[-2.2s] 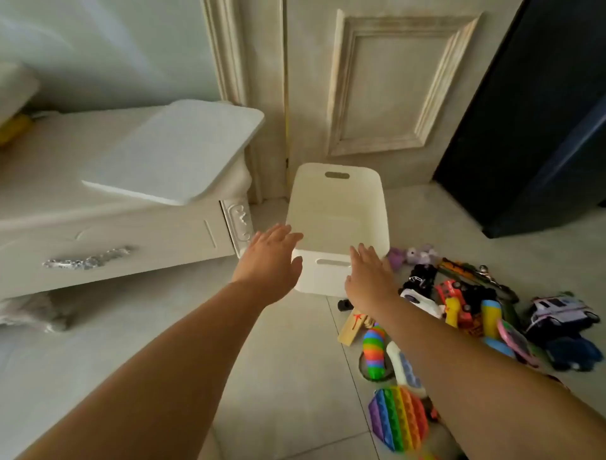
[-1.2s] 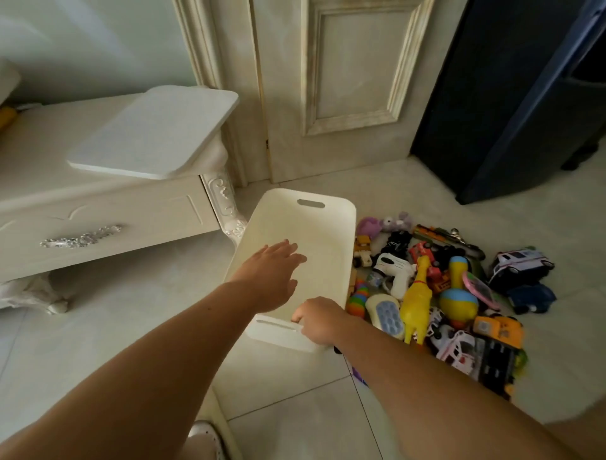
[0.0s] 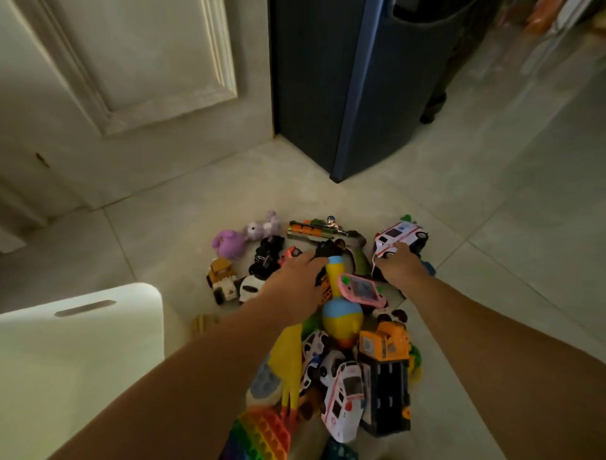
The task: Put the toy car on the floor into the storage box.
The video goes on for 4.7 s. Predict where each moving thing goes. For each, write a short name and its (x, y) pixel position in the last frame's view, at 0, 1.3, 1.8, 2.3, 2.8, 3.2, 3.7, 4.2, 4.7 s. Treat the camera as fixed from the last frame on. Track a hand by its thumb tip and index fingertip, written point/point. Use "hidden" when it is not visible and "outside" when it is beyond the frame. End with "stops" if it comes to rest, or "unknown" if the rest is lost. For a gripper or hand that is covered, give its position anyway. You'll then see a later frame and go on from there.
large white toy ambulance with colored buttons: (399, 241) (333, 202) outside (77, 374) (120, 354) (109, 351) (116, 354) stops
left hand: (322, 281)/(327, 251) (272, 277)/(262, 221) outside (58, 395)/(51, 346) (99, 380)/(100, 340) (84, 367)/(81, 331) (62, 317)/(79, 285) (259, 351)/(261, 322) (296, 347)/(284, 316)
right hand: (378, 258)/(394, 246) (350, 214)/(352, 195) outside (76, 403)/(84, 346) (141, 363)/(132, 328) (136, 359)/(126, 322) (121, 318)/(103, 302) (303, 307)/(291, 309) (322, 388)/(316, 337)

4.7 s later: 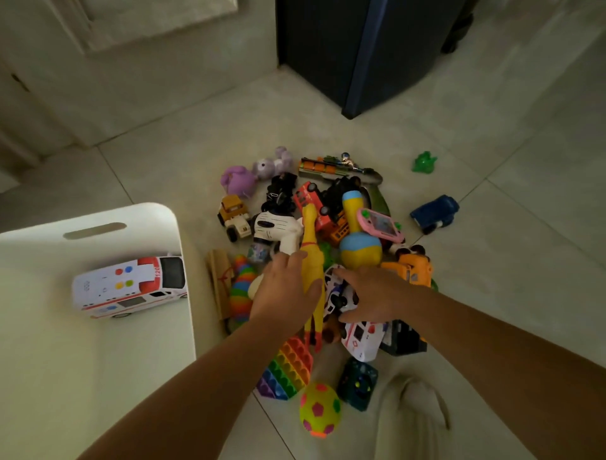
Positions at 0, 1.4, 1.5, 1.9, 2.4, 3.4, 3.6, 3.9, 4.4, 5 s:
small white toy ambulance: (365, 334) (318, 267) (302, 258) outside outside (126, 339) (158, 390) (142, 430) stops
orange and black toy truck: (409, 304) (408, 302) (387, 285) (83, 284) (55, 434) (90, 429) stops
left hand: (320, 275)/(305, 247) (342, 268)/(319, 250) (332, 260)/(311, 246) outside outside (22, 370)/(39, 324) (23, 377)/(46, 333) (29, 378)/(52, 338) (75, 273)/(101, 267) (357, 284)/(363, 268)
right hand: (345, 316)/(335, 270) (372, 257)/(392, 235) (360, 243)/(373, 224) (82, 206)/(98, 225) (37, 396)/(67, 386) (109, 355)/(122, 334) (134, 400)/(157, 366) (114, 441)/(158, 387) (135, 272)/(132, 275) (400, 278)/(387, 276)

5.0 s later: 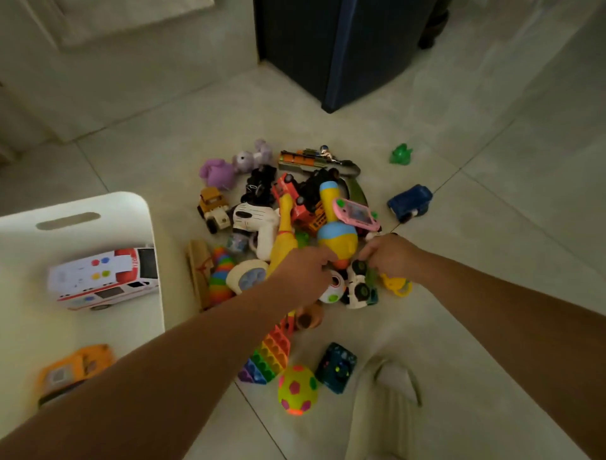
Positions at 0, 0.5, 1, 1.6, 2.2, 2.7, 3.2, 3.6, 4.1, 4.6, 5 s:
white and blue toy police car: hidden (313, 267) (302, 267) (3, 221) (8, 286) (27, 314) (32, 318) (110, 330) (106, 336) stops
green toy truck with cream underside: (359, 284) (358, 286) (372, 297) (60, 263) (152, 388) (166, 402) stops
left hand: (328, 267)/(335, 252) (309, 281)/(313, 257) (281, 259)/(290, 245) outside/(13, 225) outside/(24, 300) (13, 302)/(47, 317) (26, 314)/(55, 312) (44, 364)/(60, 336) (49, 391)/(62, 377) (40, 245)/(78, 224) (268, 232)/(292, 213)
right hand: (372, 261)/(360, 261) (347, 290)/(370, 261) (371, 298)/(361, 287) (44, 239)/(32, 248) (117, 387)/(154, 335) (145, 394)/(165, 368) (27, 323)/(34, 314) (85, 339)/(122, 298) (102, 351)/(118, 321) (69, 238)/(51, 242) (329, 211)/(311, 207)

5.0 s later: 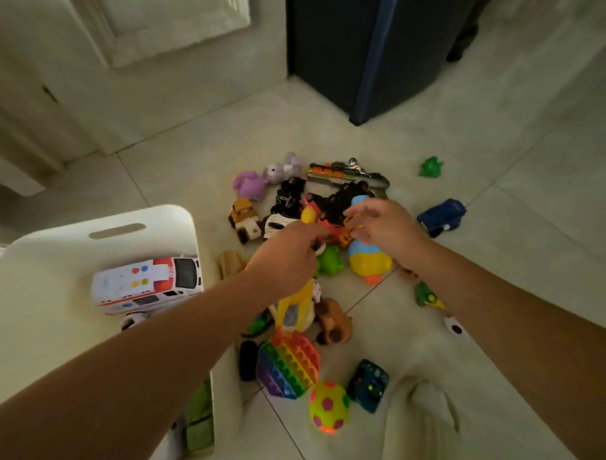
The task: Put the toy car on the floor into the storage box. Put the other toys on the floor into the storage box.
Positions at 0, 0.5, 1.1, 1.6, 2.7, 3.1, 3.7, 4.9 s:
brown animal-shaped toy car: (332, 322) (332, 322) (349, 316) (317, 276) (213, 259) (23, 326) (82, 336) hidden
red and cream toy truck: hidden (417, 257) (417, 257) (417, 257) (322, 245) (133, 330) (162, 333) (165, 322)
left hand: (307, 247)/(331, 228) (322, 279)/(335, 264) (342, 299)/(333, 264) (332, 254)/(321, 252) (232, 230)/(234, 241) (22, 283)/(40, 293) (70, 297)/(82, 307) (173, 362)/(196, 322)
right hand: (366, 226)/(349, 222) (361, 307)/(356, 299) (339, 312)/(347, 307) (386, 261)/(382, 254) (321, 248)/(331, 233) (123, 346)/(128, 299) (119, 286)/(141, 300) (191, 294)/(195, 278)

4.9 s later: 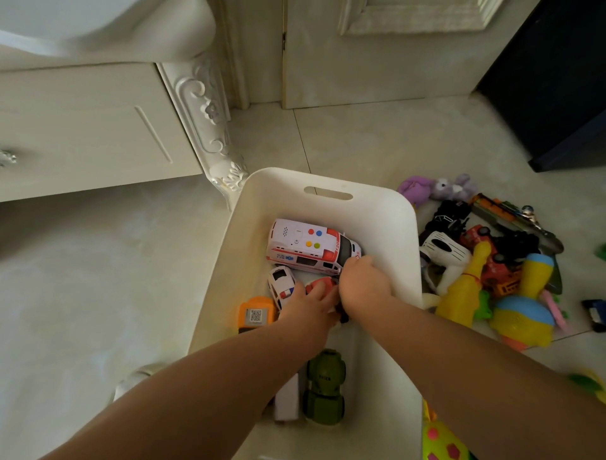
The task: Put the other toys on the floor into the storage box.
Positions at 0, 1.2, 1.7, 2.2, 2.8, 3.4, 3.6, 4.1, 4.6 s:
blue toy dump truck: (596, 314) (596, 314) (601, 314) (596, 293) (461, 253) (455, 256) (465, 261) (471, 244) (317, 209)
yellow and blue duck-shaped toy microphone: (526, 311) (526, 311) (526, 311) (526, 311) (539, 312) (517, 326) (525, 336) (571, 367) (552, 414)
orange toy school bus: (516, 283) (516, 283) (516, 283) (516, 283) (516, 283) (505, 288) (512, 293) (547, 301) (448, 250)
left hand: (317, 331)/(342, 304) (539, 269)/(564, 250) (532, 289)/(548, 275) (551, 285)/(544, 275) (529, 232)/(496, 236) (515, 230)/(489, 235) (536, 232)/(507, 234) (571, 231)/(543, 234) (342, 185)/(363, 210)
right hand: (352, 277)/(354, 262) outside (590, 332)/(593, 295) outside (535, 259)/(559, 245) (508, 274)/(510, 267) (518, 280)/(522, 278) (573, 292)/(571, 288) (499, 239)/(466, 228)

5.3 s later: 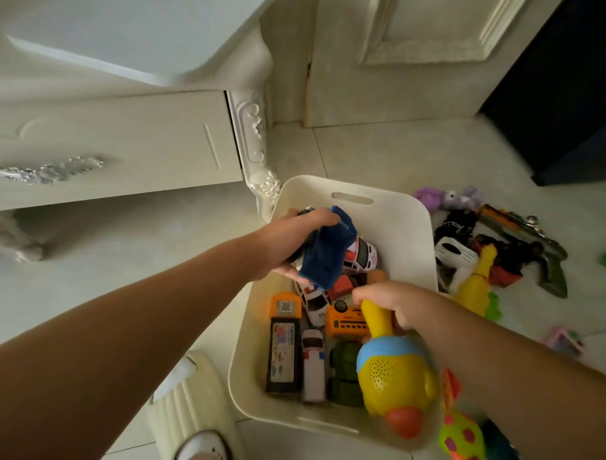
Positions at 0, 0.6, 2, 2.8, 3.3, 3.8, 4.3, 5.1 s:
blue toy dump truck: (325, 247) (321, 257) (292, 270) (295, 268) stops
yellow and blue duck-shaped toy microphone: (391, 365) (375, 358) (376, 366) stops
dark teal toy car: (497, 442) (497, 442) (497, 442) (497, 442) (497, 442) (491, 437) (506, 319) (499, 259)
left hand: (336, 222)/(321, 227) (333, 231)/(319, 238) (289, 318)/(285, 322) (459, 232)/(485, 215) (491, 324)/(492, 308) (509, 357)/(525, 337) (558, 331)/(536, 295) (545, 258)/(518, 230)
right hand: (346, 307)/(360, 301) (361, 282)/(379, 269) (296, 274)/(298, 237) (508, 213)/(497, 175) (540, 367)/(521, 351) (523, 452)/(500, 410) (532, 313)/(509, 327) (460, 335)/(472, 330)

